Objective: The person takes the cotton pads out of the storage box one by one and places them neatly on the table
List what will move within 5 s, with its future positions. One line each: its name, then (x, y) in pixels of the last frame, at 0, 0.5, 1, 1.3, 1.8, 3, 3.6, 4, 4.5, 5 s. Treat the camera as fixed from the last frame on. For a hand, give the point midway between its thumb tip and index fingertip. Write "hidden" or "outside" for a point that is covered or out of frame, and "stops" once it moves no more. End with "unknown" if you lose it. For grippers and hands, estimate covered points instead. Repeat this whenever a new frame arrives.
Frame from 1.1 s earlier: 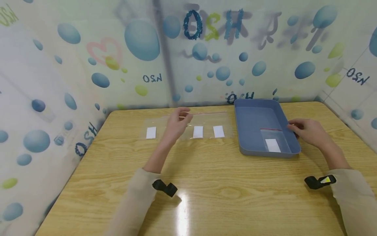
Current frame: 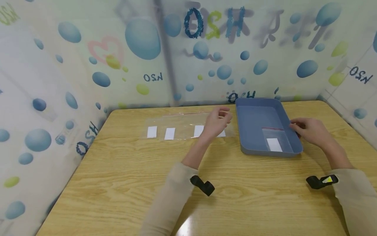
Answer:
left hand: (228, 112) (240, 116) (251, 123) (257, 126) (259, 130) (267, 136) (268, 137) (268, 135) (269, 133) (269, 129)

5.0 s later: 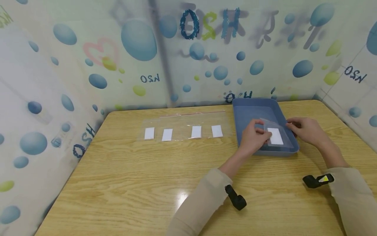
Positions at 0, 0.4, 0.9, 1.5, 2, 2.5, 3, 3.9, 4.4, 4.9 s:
cotton pad in clear zip bag: (276, 134) (273, 132) (265, 130) (252, 129) (240, 132) (230, 135) (221, 140) (210, 151) (209, 152) (208, 154)
left hand: (266, 129) (263, 126) (253, 125) (241, 124) (229, 127) (220, 130) (210, 135) (200, 148) (198, 150) (196, 152)

